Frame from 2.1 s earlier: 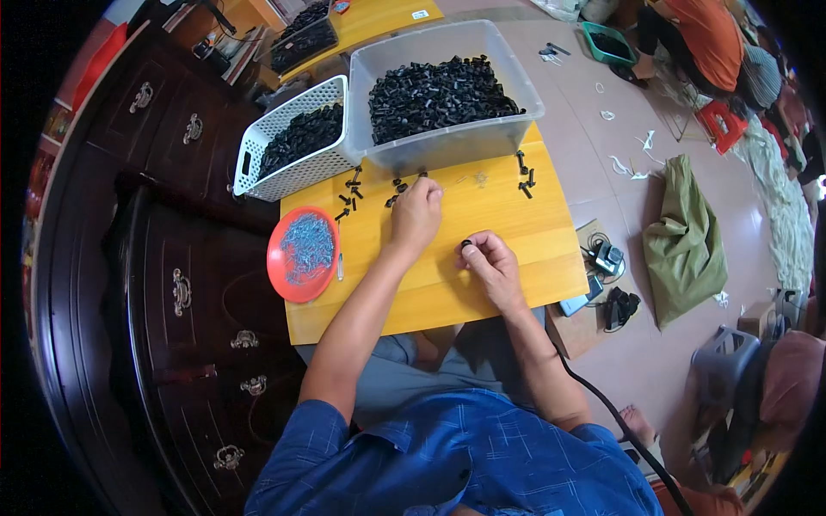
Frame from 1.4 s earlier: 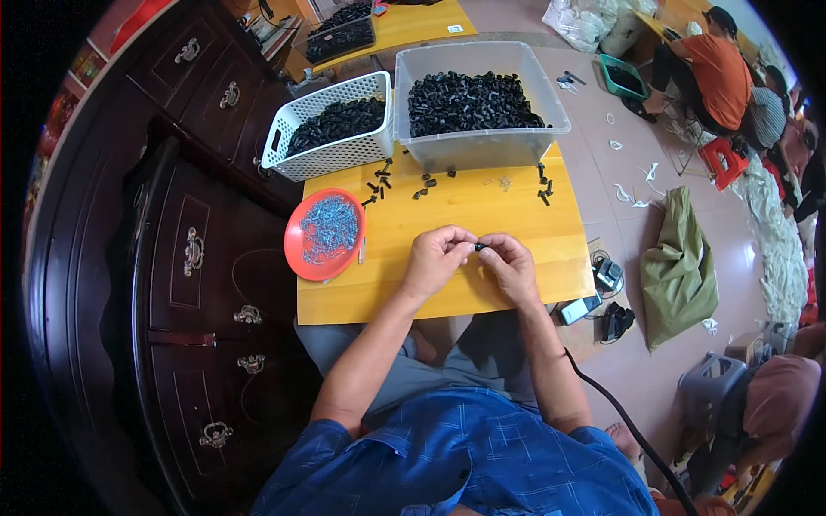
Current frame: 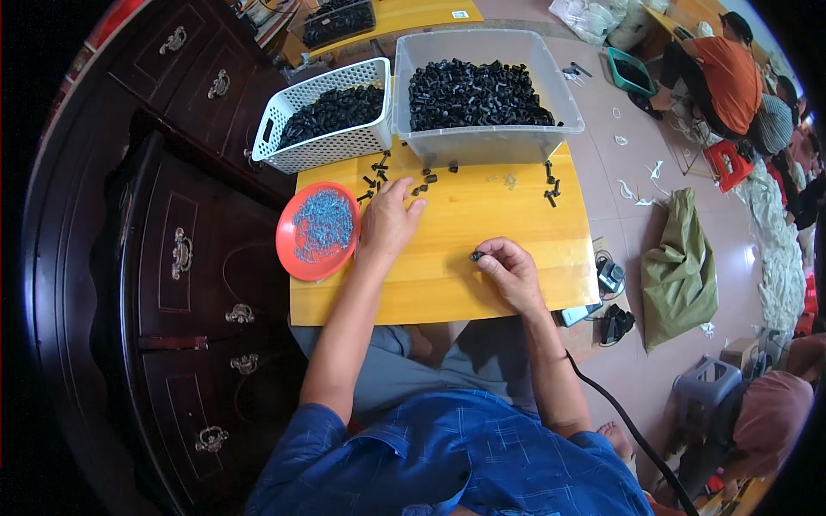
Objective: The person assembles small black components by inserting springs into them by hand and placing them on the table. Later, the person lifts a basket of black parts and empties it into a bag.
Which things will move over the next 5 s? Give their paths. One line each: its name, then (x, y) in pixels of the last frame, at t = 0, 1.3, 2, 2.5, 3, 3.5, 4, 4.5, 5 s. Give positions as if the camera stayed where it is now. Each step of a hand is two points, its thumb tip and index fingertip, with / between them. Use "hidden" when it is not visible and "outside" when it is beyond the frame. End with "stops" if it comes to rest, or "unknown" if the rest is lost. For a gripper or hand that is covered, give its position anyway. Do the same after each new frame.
small black plastic housing: (476, 255) (477, 251) (474, 259) (476, 255) (480, 241) (459, 251) (449, 250) stops
left hand: (418, 201)/(409, 186) (464, 252)/(467, 248) (465, 259)/(467, 257) (468, 257)/(468, 253) (476, 256)/(476, 225) (456, 258)/(458, 244) (448, 256)/(449, 237) stops
right hand: (481, 260)/(478, 253) (483, 255)/(480, 248) (477, 263)/(479, 259) (477, 261)/(478, 258) (483, 246)/(477, 242) (468, 248)/(458, 251) (457, 243)/(449, 248) stops

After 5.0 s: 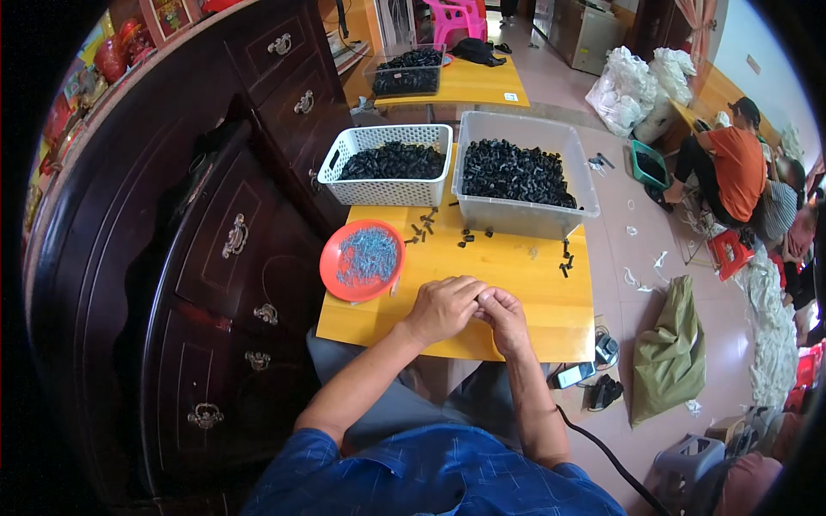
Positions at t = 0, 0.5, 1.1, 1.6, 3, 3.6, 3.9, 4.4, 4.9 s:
small black plastic housing: (478, 299) (472, 298) (464, 302) (411, 256) hidden hidden hidden hidden hidden
left hand: (475, 300)/(481, 289) (470, 298)/(476, 286) (460, 303)/(459, 297) (407, 250)/(407, 252) (370, 284)/(368, 284) (371, 285)/(366, 284) (368, 284)/(364, 281) (369, 281)/(363, 280) (409, 308)/(405, 302)
right hand: (484, 294)/(476, 298) (480, 293)/(473, 296) (461, 308)/(458, 307) (468, 308)/(468, 310) (471, 287)/(472, 285) (469, 247)/(470, 237) (474, 256)/(482, 256) (477, 283)/(476, 285) (420, 305)/(416, 316)

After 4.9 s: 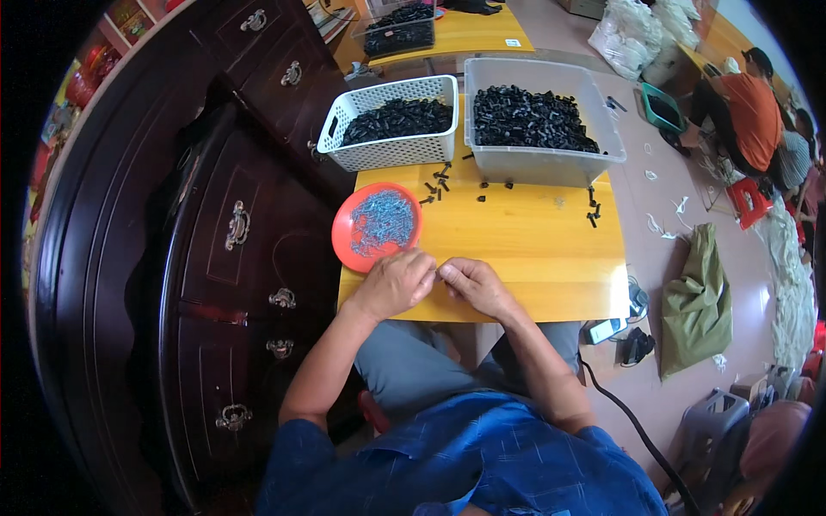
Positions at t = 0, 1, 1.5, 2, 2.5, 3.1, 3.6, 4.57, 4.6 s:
small black plastic housing: hidden hidden (449, 282) (460, 284) (488, 274) (496, 262) (519, 275) (548, 249) (548, 249)
small metal spring: (438, 270) (440, 278) (441, 282) (454, 285) (482, 276) hidden hidden hidden hidden
left hand: (431, 274)/(427, 268) (387, 250)/(385, 249) (435, 286)/(437, 272) (449, 288)/(448, 281) (475, 277)/(473, 272) (483, 266)/(482, 260) (511, 272)/(511, 266) (505, 197)/(502, 189) (505, 197)/(501, 190)
right hand: (443, 269)/(440, 281) (445, 287)/(444, 285) (453, 281)/(449, 287) (464, 279)/(459, 291) (494, 263)/(489, 261) (503, 259)/(498, 257) (518, 272)/(514, 271) (552, 248)/(542, 246) (552, 248)/(542, 246)

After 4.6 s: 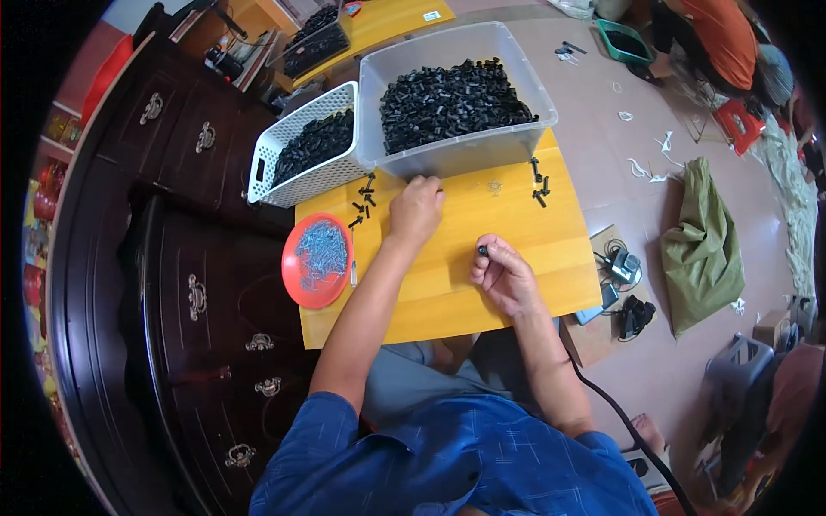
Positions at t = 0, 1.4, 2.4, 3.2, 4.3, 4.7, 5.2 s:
small black plastic housing: (483, 250) (458, 268) (438, 274) (436, 283) (425, 265) (416, 266) (395, 278)
small black plastic piece: (440, 190) hidden (428, 279) hidden hidden hidden hidden
left hand: (440, 193)/(435, 187) (425, 275)/(430, 272) (424, 277)/(429, 270) (428, 285)/(431, 282) (433, 273)/(422, 252) (425, 275)/(415, 259) (402, 289)/(394, 274)
right hand: (493, 244)/(482, 244) (467, 262)/(461, 260) (445, 272)/(440, 270) (441, 284)/(442, 283) (459, 252)/(444, 256) (467, 249)/(452, 255) (433, 237)/(441, 198)

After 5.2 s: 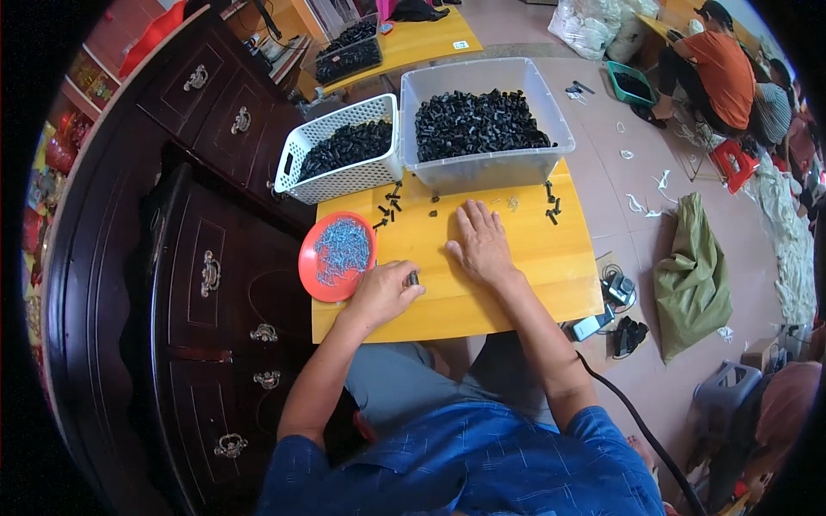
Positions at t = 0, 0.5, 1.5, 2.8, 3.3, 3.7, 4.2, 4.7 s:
small black plastic housing: (413, 279) (391, 257) hidden hidden hidden hidden hidden hidden
handful of black plastic parts: hidden hidden hidden hidden hidden (528, 147) (520, 141) (479, 104)
left hand: (419, 290)/(413, 276) (399, 267)/(394, 249) (494, 157)/(501, 108) (532, 165)/(541, 124) (538, 165)/(541, 132) (534, 159)/(533, 139) (526, 147)/(520, 139) (496, 107)/(487, 109)
right hand: (450, 245)/(461, 211) (475, 233)/(493, 204) (473, 239)/(474, 225) stops

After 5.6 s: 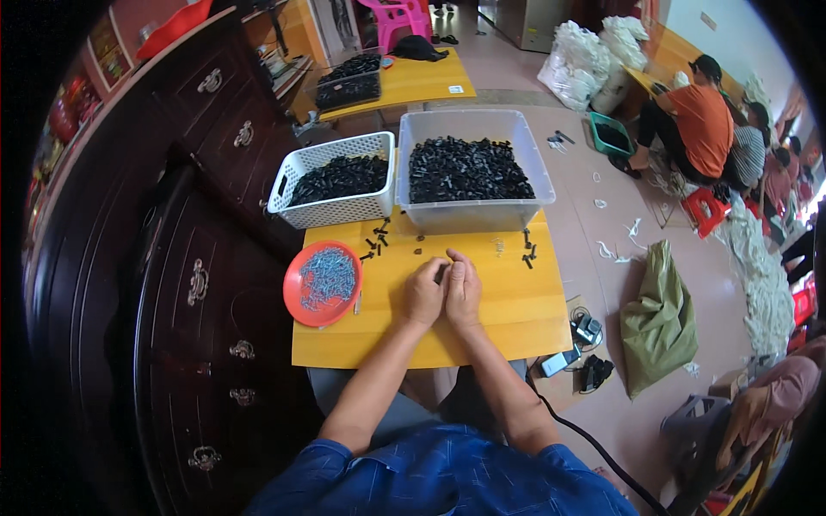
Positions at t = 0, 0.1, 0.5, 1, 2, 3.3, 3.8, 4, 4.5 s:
handful of black plastic parts: (440, 273) (446, 275) (446, 273) (428, 278) stops
handful of black plastic parts: hidden hidden hidden hidden hidden (452, 187) (463, 183) (465, 165) (490, 157)
left hand: (448, 266)/(446, 265) (450, 269)/(448, 267) (445, 273)/(448, 256) (411, 260)/(414, 245) (385, 259)/(398, 247) (385, 262)/(402, 254) (385, 261)/(402, 254) (384, 260)/(401, 254) (375, 268)/(392, 261)
right hand: (458, 263)/(450, 253) (455, 261)/(448, 252) (463, 257)/(450, 251) (447, 251)/(434, 242) (436, 200)/(445, 175) (445, 203)/(454, 175) (453, 189)/(464, 177) (455, 167)/(467, 162) (488, 133)/(480, 143)

